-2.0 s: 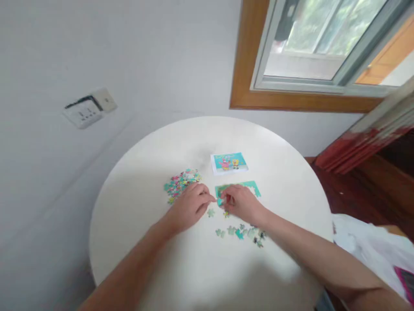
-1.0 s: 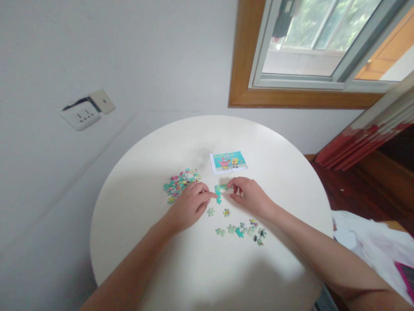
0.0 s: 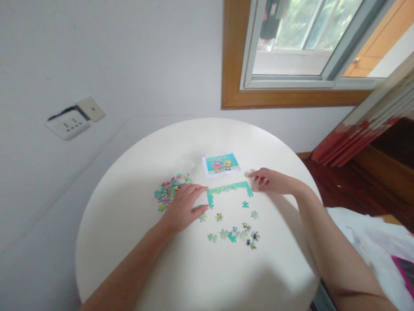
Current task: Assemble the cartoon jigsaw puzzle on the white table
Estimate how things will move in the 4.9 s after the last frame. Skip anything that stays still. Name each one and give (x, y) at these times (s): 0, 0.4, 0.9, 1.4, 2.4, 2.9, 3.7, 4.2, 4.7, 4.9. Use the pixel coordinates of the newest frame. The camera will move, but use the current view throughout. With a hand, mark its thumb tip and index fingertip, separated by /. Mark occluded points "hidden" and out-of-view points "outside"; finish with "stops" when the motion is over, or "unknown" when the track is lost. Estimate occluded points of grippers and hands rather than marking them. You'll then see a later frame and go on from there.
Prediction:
yellow and green patterned puzzle piece: (219, 217) (219, 217) (219, 217) (219, 217) (219, 217) (219, 217) (219, 217) (214, 231) stops
left hand: (206, 204)/(208, 190) (205, 204)/(207, 189) (204, 205)/(208, 191) (204, 204)/(207, 191) (202, 203)/(205, 190) (199, 200)/(204, 189) (213, 217)/(220, 214) (210, 222)/(215, 223) (206, 210)/(213, 211) (206, 210)/(213, 210)
right hand: (259, 189)/(249, 180) (258, 195)/(247, 181) (256, 194)/(246, 182) (256, 194)/(247, 183) (255, 192)/(243, 181) (256, 205)/(245, 205) (247, 204)/(243, 203) (239, 242)/(236, 239) (239, 240)/(232, 237) (243, 211)/(236, 212)

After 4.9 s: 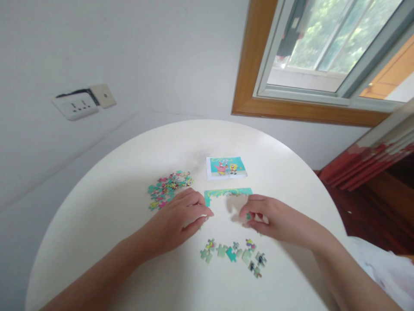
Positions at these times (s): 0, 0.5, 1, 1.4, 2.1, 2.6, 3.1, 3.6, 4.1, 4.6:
left hand: (204, 216)/(212, 218) (203, 215)/(211, 219) (203, 216)/(211, 220) (203, 216)/(211, 219) (203, 217)/(210, 220) (203, 216)/(209, 218) (202, 216)/(210, 219) (203, 216)/(210, 218) (202, 215)/(210, 217) (198, 208)/(204, 210)
right hand: (249, 224)/(240, 224) (264, 215)/(252, 218) (259, 217)/(251, 219) (256, 218)/(249, 219) (252, 222)/(246, 221) (256, 221)/(248, 217) (258, 221)/(247, 220) (253, 219)/(244, 217) (251, 221)/(247, 220) (251, 222)/(245, 223)

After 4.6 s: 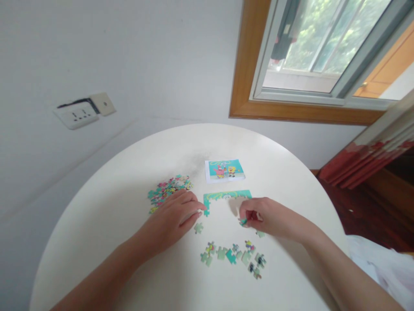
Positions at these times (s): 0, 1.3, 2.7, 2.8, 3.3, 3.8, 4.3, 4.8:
small teal puzzle piece: (244, 222) (209, 219) stops
left hand: (198, 212)/(204, 213) (205, 216)/(204, 223) (201, 218)/(200, 221) (201, 219)/(200, 222) (199, 218)/(201, 220) (198, 217)/(204, 221) (197, 216)/(203, 219) (189, 229)/(194, 225)
right hand: (250, 224)/(245, 225) (219, 220)/(212, 219) (217, 219)/(211, 222) (217, 220)/(211, 222) (218, 222)/(211, 222) stops

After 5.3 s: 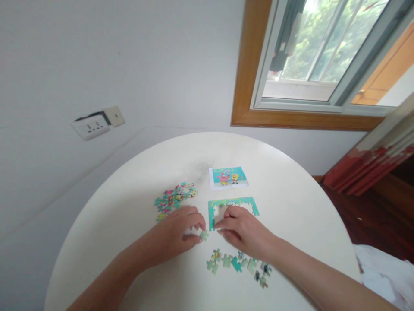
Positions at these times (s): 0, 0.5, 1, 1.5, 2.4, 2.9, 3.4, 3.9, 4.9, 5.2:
teal edge puzzle piece: (237, 264) (237, 264) (237, 264) (237, 264) (237, 264) (231, 253) (215, 236) stops
pale green puzzle piece: (204, 235) (203, 234) (203, 235) (206, 243) (205, 252) stops
left hand: (195, 237)/(200, 233) (194, 238)/(200, 232) (197, 236)/(202, 233) (199, 244)/(207, 242) (204, 241)/(211, 238) (204, 262)/(215, 260) (197, 239)/(205, 238) (198, 240)/(203, 243) (199, 239)/(206, 235) (200, 235)/(211, 236)
right hand: (223, 232)/(215, 231) (223, 232)/(215, 232) (234, 223)/(224, 223) (247, 241)/(241, 254) (245, 268)/(236, 265) (239, 256)/(234, 252) (220, 243)/(219, 236) (218, 243)/(217, 234) (221, 240)/(218, 235) (225, 238)/(220, 232)

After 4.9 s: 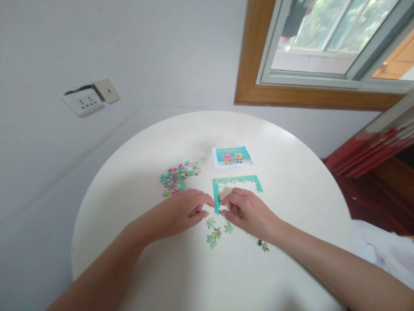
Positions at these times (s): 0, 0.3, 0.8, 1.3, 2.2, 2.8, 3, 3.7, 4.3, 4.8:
teal edge puzzle piece: (217, 209) (217, 210) (217, 210) (217, 210) (218, 200) (224, 205) (224, 206) (222, 200) (276, 173) (266, 194)
left hand: (204, 212)/(211, 209) (204, 208)/(215, 209) (204, 205)/(214, 205) (205, 204)/(214, 198) (205, 203)/(216, 201) (218, 201)/(217, 207) (220, 203)/(214, 210) (215, 196)/(211, 206) (213, 193)/(213, 202) (212, 193)/(212, 202)
right hand: (225, 213)/(222, 208) (229, 211)/(224, 206) (243, 195)/(236, 192) (220, 217)/(216, 208) (225, 201)/(219, 202) (228, 204)/(220, 205) (227, 205)/(220, 206) (228, 204)/(226, 199) (279, 175)/(277, 177) (271, 191)/(268, 193)

